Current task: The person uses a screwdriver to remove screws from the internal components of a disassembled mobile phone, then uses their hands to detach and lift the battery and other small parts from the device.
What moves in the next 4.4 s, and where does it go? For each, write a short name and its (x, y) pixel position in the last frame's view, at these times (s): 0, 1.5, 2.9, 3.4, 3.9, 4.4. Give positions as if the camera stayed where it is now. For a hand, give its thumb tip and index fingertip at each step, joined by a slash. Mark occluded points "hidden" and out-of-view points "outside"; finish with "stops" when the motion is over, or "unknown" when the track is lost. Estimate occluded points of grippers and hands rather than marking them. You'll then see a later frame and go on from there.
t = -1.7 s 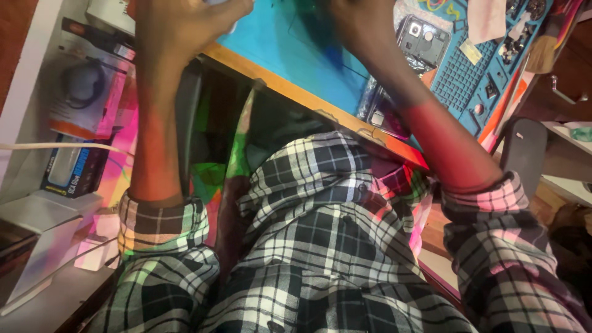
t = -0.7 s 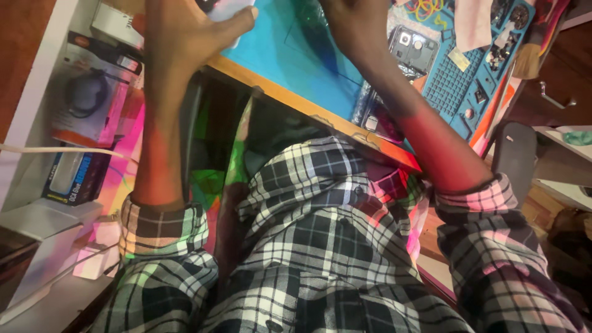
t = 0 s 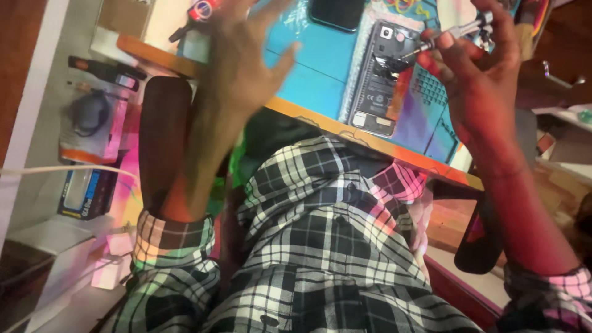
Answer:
silver precision screwdriver: (448, 36) (435, 66) (431, 87) (432, 87) (438, 84) (432, 86)
left hand: (295, 49)/(290, 7) (382, 91)/(387, 76) (373, 108)/(386, 101) (378, 109)/(386, 101) (380, 110)/(386, 102) (388, 126)/(390, 119)
right hand: (442, 39)/outside (427, 71)/(476, 38) (421, 86)/(441, 54) (418, 84)/(442, 53) (421, 86)/(450, 57) (419, 89)/(453, 57)

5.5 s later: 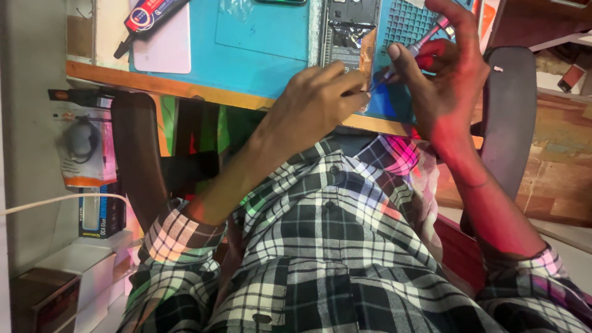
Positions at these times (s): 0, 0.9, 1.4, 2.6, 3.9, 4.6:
silver precision screwdriver: (413, 50) (410, 53) (398, 69) (386, 85) stops
left hand: (354, 103)/(360, 100) (353, 106)/(361, 101) (351, 103)/(357, 99) (353, 99)/(355, 93) (354, 95)/(353, 88) (355, 96)/(356, 86)
right hand: (396, 56)/(428, 15) (391, 57)/(427, 16) (378, 81)/(403, 41) (391, 96)/(386, 78) (388, 91)/(375, 76) (391, 89)/(385, 61)

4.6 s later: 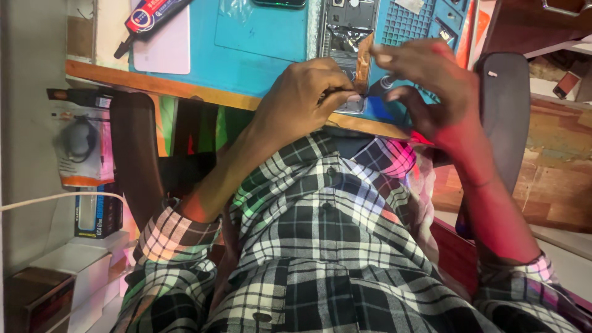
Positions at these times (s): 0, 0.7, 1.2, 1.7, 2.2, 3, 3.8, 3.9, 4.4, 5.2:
silver precision screwdriver: (382, 85) (379, 83) (382, 82) (407, 55) (403, 37) (398, 45) (399, 47) (402, 46) (404, 45) (396, 55)
opened phone with exposed battery: (347, 50) (347, 50) (347, 50) (347, 50) (346, 34) (342, 35) stops
left hand: (354, 97)/(356, 88) (353, 95)/(354, 88) (352, 84)/(348, 81) (331, 55)/(323, 52) (332, 52)/(327, 47) (347, 82)/(342, 71) (349, 82)/(345, 72) (349, 81)/(345, 72) (348, 81)/(346, 71) (326, 82)/(327, 77)
right hand: (390, 90)/(385, 63) (370, 96)/(377, 62) (392, 85)/(381, 50) (410, 50)/(431, 16) (416, 40)/(439, 2) (386, 56)/(450, 2) (389, 57)/(452, 8) (391, 56)/(455, 9) (396, 57)/(459, 10) (388, 65)/(450, 12)

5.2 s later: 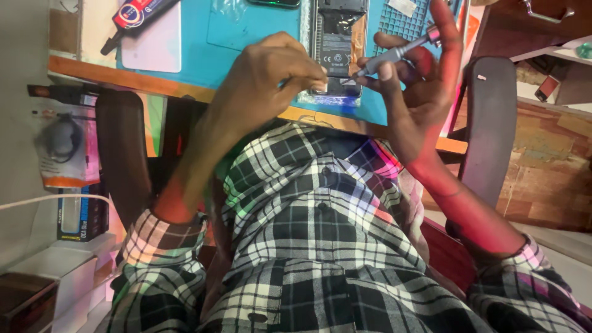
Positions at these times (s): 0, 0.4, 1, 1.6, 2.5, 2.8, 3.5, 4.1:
silver precision screwdriver: (392, 56) (380, 60) (365, 55) (356, 58) (350, 55) stops
left hand: (322, 82)/(323, 77) (303, 90)/(310, 85) (306, 92)/(310, 90) (309, 91)/(311, 88) (307, 91)/(313, 85) (306, 90)/(310, 86) (304, 88)/(306, 87) (303, 90)/(304, 89)
right hand: (384, 65)/(446, 14) (366, 72)/(420, 16) (347, 68)/(387, 16) (341, 68)/(382, 16) (340, 61)/(367, 16) (341, 61)/(369, 17) (341, 63)/(369, 17) (339, 60)/(371, 11)

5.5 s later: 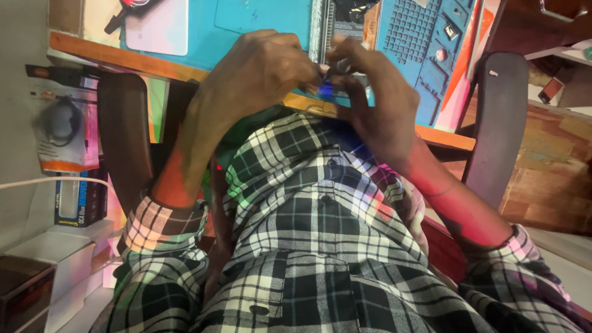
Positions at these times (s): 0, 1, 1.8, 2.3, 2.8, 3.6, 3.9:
right hand: (336, 84)/(339, 42) (340, 78)/(355, 34) (339, 80)/(351, 37) (336, 80)/(347, 38) (336, 83)/(350, 38) (336, 85)/(349, 39) (335, 84)/(343, 39)

